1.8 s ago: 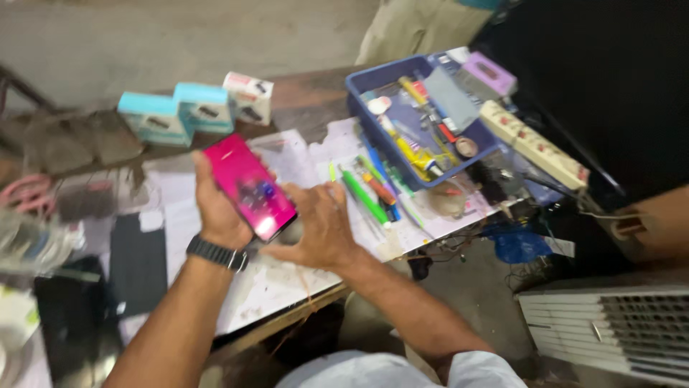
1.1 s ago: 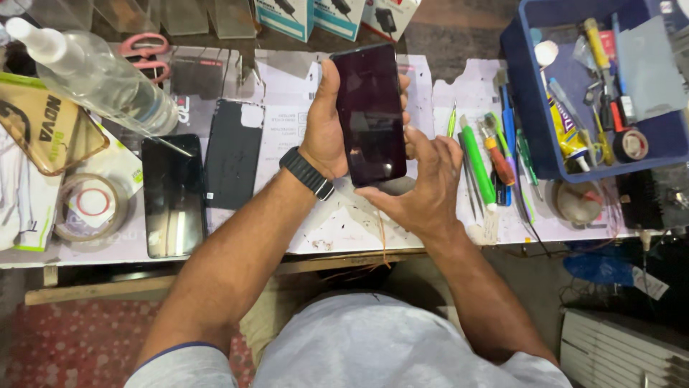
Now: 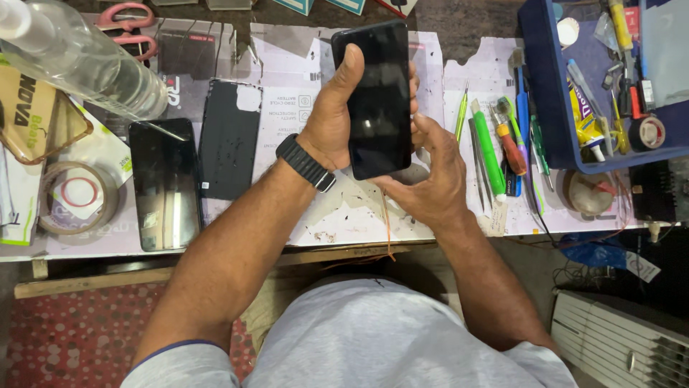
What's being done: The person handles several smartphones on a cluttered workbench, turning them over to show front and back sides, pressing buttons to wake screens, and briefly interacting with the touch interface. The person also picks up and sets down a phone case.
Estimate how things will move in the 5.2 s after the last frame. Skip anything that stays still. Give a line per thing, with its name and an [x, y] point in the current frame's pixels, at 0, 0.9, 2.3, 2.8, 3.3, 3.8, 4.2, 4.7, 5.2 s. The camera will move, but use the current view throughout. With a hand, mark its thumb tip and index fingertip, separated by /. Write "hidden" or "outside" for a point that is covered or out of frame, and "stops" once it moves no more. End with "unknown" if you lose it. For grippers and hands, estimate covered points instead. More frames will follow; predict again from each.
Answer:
black smartphone with cracked back: [377, 100] [379, 102] [380, 125] [388, 126] [379, 118] [386, 94] [387, 98] stops
left hand: [340, 48]/[411, 70] [340, 51]/[406, 62] [373, 83]/[396, 83] [385, 86]/[399, 79] [360, 63]/[382, 59] [356, 53]/[407, 48] [330, 49]/[422, 61] [336, 55]/[425, 66] [346, 61]/[421, 62]
right hand: [368, 178]/[422, 117] [372, 180]/[424, 122] [365, 199]/[401, 139] [367, 190]/[410, 152] [368, 190]/[411, 142] [387, 181]/[388, 148] stops

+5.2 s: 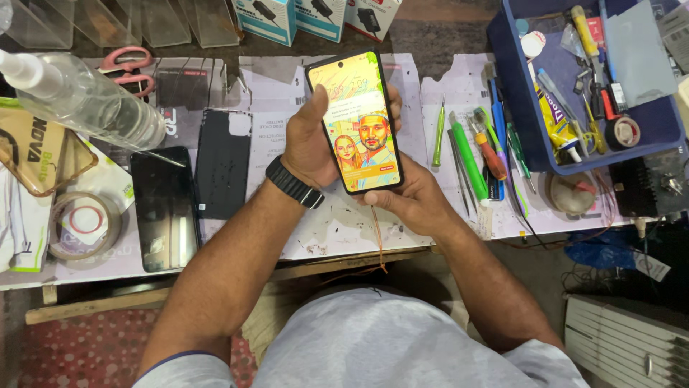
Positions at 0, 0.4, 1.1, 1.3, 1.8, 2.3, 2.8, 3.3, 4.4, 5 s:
black smartphone with cracked back: [355, 122] [374, 139] [376, 122] [376, 126] [375, 123] [370, 131] [369, 131] [371, 129] [360, 121] [358, 123]
left hand: [313, 92]/[384, 86] [357, 101]/[390, 104] [295, 76]/[385, 70] [291, 71]/[387, 75] [275, 71]/[381, 69] [272, 76]/[368, 79] [268, 78]/[366, 83] [268, 71]/[366, 71] [261, 70]/[362, 65] [267, 75]/[360, 69]
right hand: [368, 197]/[362, 165] [416, 165]/[355, 160] [383, 164]/[416, 119] [383, 163]/[426, 122] [383, 166]/[452, 130] [379, 179]/[447, 139] [373, 182]/[448, 140] [380, 174]/[448, 131] [372, 178]/[455, 128] [378, 179]/[443, 123]

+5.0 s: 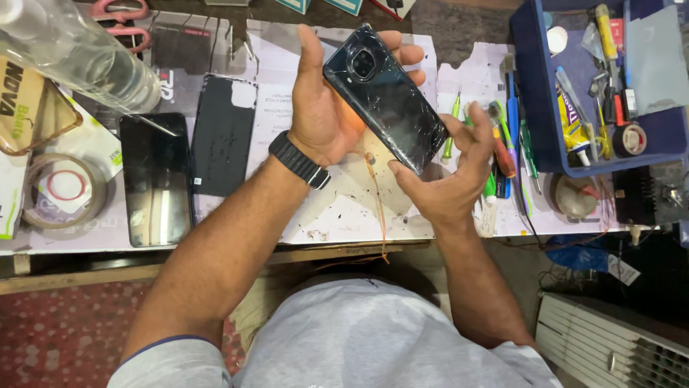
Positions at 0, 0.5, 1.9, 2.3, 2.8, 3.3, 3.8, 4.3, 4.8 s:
black smartphone with cracked back: [385, 100] [390, 102] [378, 116] [376, 114] [380, 112] [379, 111] [379, 109] [374, 110] [376, 99]
left hand: [294, 35]/[396, 40] [320, 41]/[400, 44] [300, 29]/[422, 48] [294, 30]/[416, 47] [291, 31]/[406, 48] [295, 37]/[405, 54] [304, 33]/[408, 60] [294, 31]/[400, 60] [315, 33]/[407, 49]
right hand: [395, 163]/[476, 109] [401, 165]/[453, 113] [369, 179]/[423, 120] [366, 179]/[422, 120] [373, 175]/[443, 132] [364, 182]/[426, 133] [371, 176]/[423, 126] [363, 181]/[417, 144] [355, 194]/[405, 130]

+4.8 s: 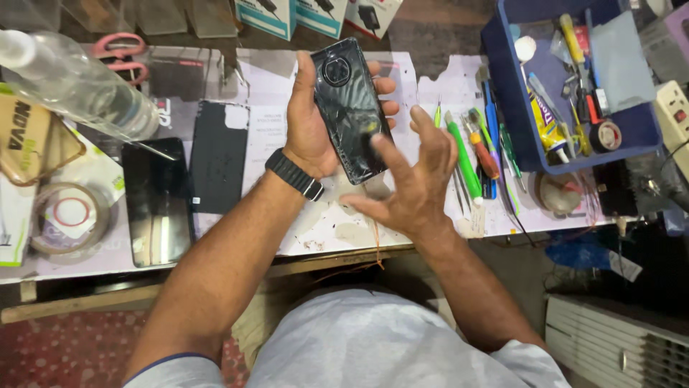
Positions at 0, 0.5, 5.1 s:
black smartphone with cracked back: [351, 110] [352, 110] [380, 121]
left hand: [291, 56]/[376, 64] [292, 55]/[375, 65] [388, 87]/[395, 111]

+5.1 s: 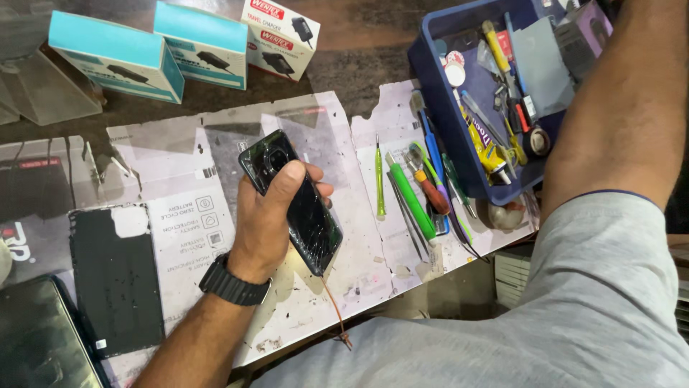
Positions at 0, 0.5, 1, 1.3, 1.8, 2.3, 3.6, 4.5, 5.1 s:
black smartphone with cracked back: [295, 203] [290, 202] [284, 203] [281, 207] [278, 217] [288, 214] [315, 225] [320, 241] [320, 241]
blue phone back cover: hidden hidden hidden hidden hidden hidden hidden [386, 244] [375, 230]
left hand: [294, 167]/[312, 176] [291, 166]/[309, 177] [282, 164]/[296, 164] [276, 167]/[290, 162] [258, 169]/[288, 164] [227, 175]/[302, 155] [316, 186]/[300, 164] [325, 219]/[329, 215] [328, 218]/[326, 213]

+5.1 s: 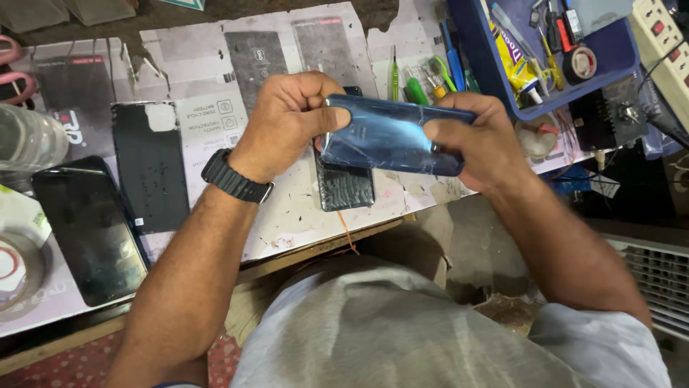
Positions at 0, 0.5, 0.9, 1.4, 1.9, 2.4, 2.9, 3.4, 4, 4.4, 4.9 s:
blue phone back cover: [396, 136] [467, 106] [397, 192] [385, 163] [365, 96] [339, 71] [339, 44] [366, 39] [391, 86] [388, 89] [406, 79]
left hand: [349, 115]/[347, 112] [335, 87]/[327, 80] [302, 88]/[303, 76] [297, 85]/[292, 69] [343, 107]/[350, 92] [315, 84]/[321, 71] [322, 78]/[324, 55] [341, 80]/[336, 49] [234, 173]/[191, 164] [146, 154]/[94, 150] [131, 130]/[103, 126]
right hand: [435, 123]/[430, 117] [492, 103]/[501, 74] [387, 164]/[359, 149] [392, 129]/[373, 114] [393, 74]/[383, 75] [370, 81]/[374, 85] [355, 83]/[363, 78] [366, 84]/[387, 83] [401, 114]/[399, 87] [398, 120]/[399, 94] [422, 122]/[415, 96]

